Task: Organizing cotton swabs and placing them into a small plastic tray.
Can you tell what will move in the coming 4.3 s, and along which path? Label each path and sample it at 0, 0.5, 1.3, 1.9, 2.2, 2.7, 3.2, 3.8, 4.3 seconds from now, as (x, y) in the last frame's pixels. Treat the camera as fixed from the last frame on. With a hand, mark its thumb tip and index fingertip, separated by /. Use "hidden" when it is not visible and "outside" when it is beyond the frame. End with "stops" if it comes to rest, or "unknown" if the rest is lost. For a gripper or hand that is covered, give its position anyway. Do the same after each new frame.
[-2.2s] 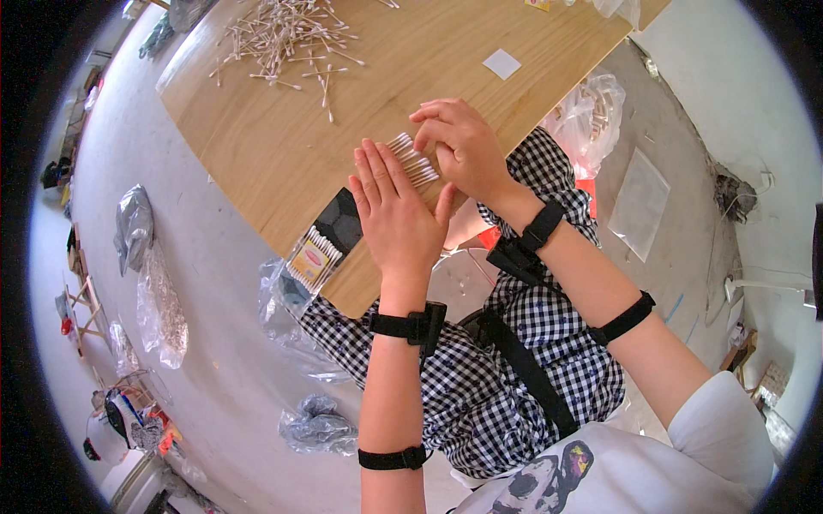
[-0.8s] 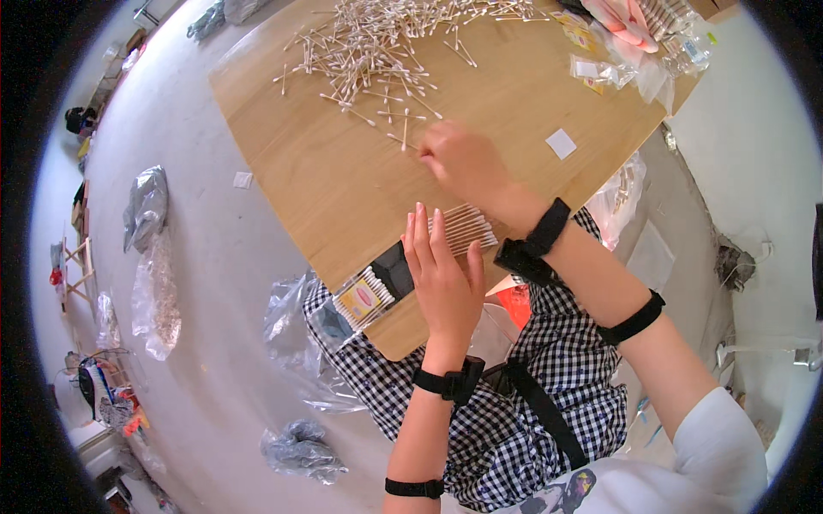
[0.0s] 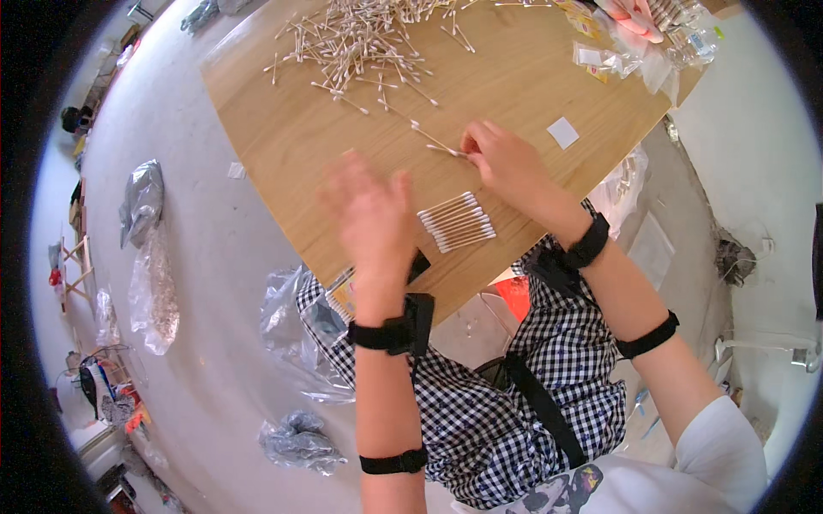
clear plastic swab tray with yellow label and black flap: (345, 294) (345, 294) (345, 294) (345, 294) (345, 294) (345, 294) (345, 294) (369, 280) (366, 283)
small bunch of cotton swabs: (457, 222) (450, 222) (455, 223) (442, 241) (438, 249) (440, 246) (442, 243) (391, 261) (378, 272)
single cotton swab: (433, 139) (438, 116) stops
left hand: (395, 184)/(352, 160) (388, 222)/(351, 197) (418, 218)/(380, 189) (393, 250)/(369, 217) (404, 257)/(381, 223) (414, 243)/(397, 203) (309, 292)/(287, 268) (315, 267)/(330, 286) (316, 265)/(332, 286)
right hand: (472, 155)/(472, 146) (453, 193)/(443, 188) (504, 159)/(481, 145) (445, 191)/(432, 159) (438, 212)/(404, 180) (429, 219)/(406, 183) (435, 206)/(403, 172) (377, 221)/(346, 194) (367, 234)/(341, 203)

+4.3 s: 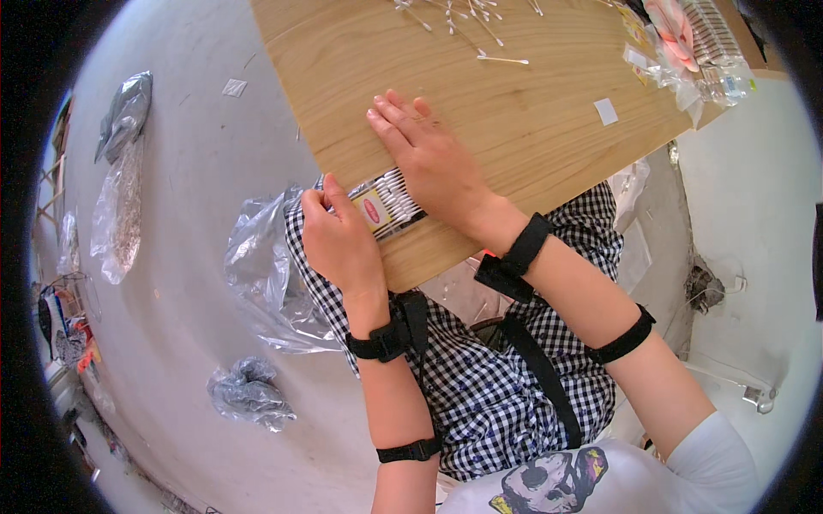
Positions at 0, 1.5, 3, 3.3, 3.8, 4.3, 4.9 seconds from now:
clear plastic swab tray with yellow label and black flap: (383, 206) (367, 207) (413, 192) stops
large bunch of cotton swabs: hidden hidden (482, 109) (473, 110) (473, 129) (493, 131) (480, 149)
left hand: (329, 175)/(337, 206) (308, 192)/(328, 213) (468, 165)/(442, 121) (465, 91)/(434, 59) (467, 106)/(469, 82) (473, 148)/(475, 115) (487, 170)/(477, 118)
right hand: (396, 152)/(376, 113) (379, 167)/(366, 137) (512, 117)/(511, 102) (488, 127)/(487, 106) (486, 136)/(485, 113) (533, 129)/(528, 115) (494, 131)/(482, 123)

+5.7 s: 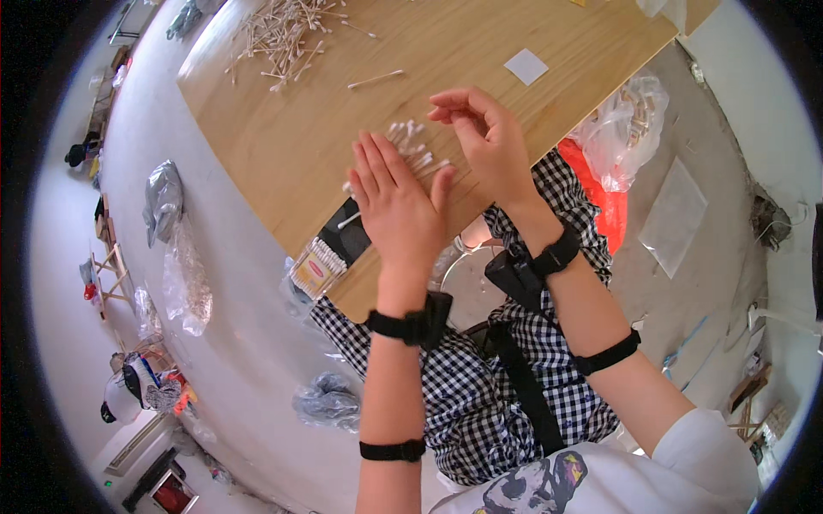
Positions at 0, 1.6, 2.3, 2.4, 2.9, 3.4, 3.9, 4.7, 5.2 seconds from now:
large bunch of cotton swabs: (406, 154) (427, 184) (408, 158) (408, 160) (429, 176) (419, 171) (398, 180) stops
left hand: (455, 170)/(382, 136) (484, 213)/(414, 170) (454, 184)/(375, 142) (458, 183)/(368, 147) (489, 204)/(410, 164) (482, 196)/(400, 154) (328, 232)/(299, 211) (320, 221)/(312, 189) (322, 200)/(318, 167)
right hand: (458, 116)/(437, 101) (457, 125)/(444, 99) (457, 122)/(444, 99) (457, 123)/(444, 100) (457, 120)/(445, 100) (451, 126)/(438, 105) (466, 90)/(450, 74) (415, 111)/(398, 96) (403, 114)/(383, 105)

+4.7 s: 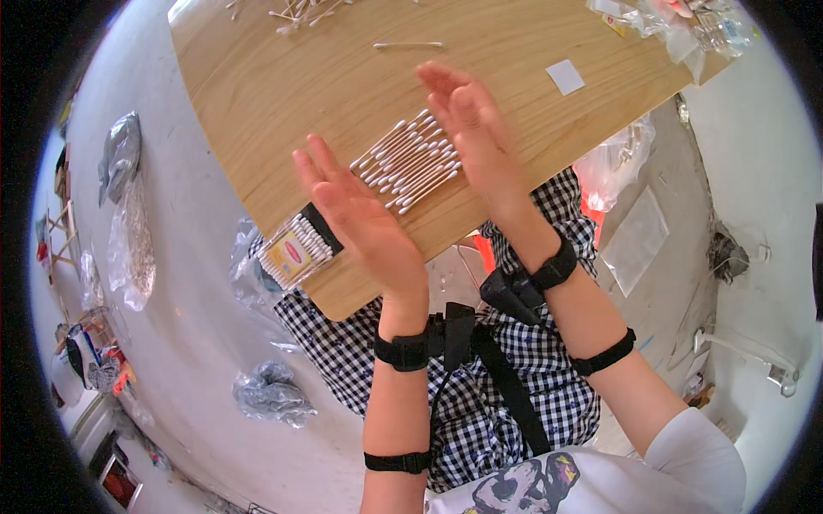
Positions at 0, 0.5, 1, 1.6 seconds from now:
left hand: (312, 192)/(299, 154) (321, 166)/(311, 129) (350, 182)/(313, 146) (476, 181)/(385, 122)
right hand: (459, 87)/(426, 68) (445, 85)/(406, 73) (496, 110)/(444, 81) (474, 108)/(459, 81)

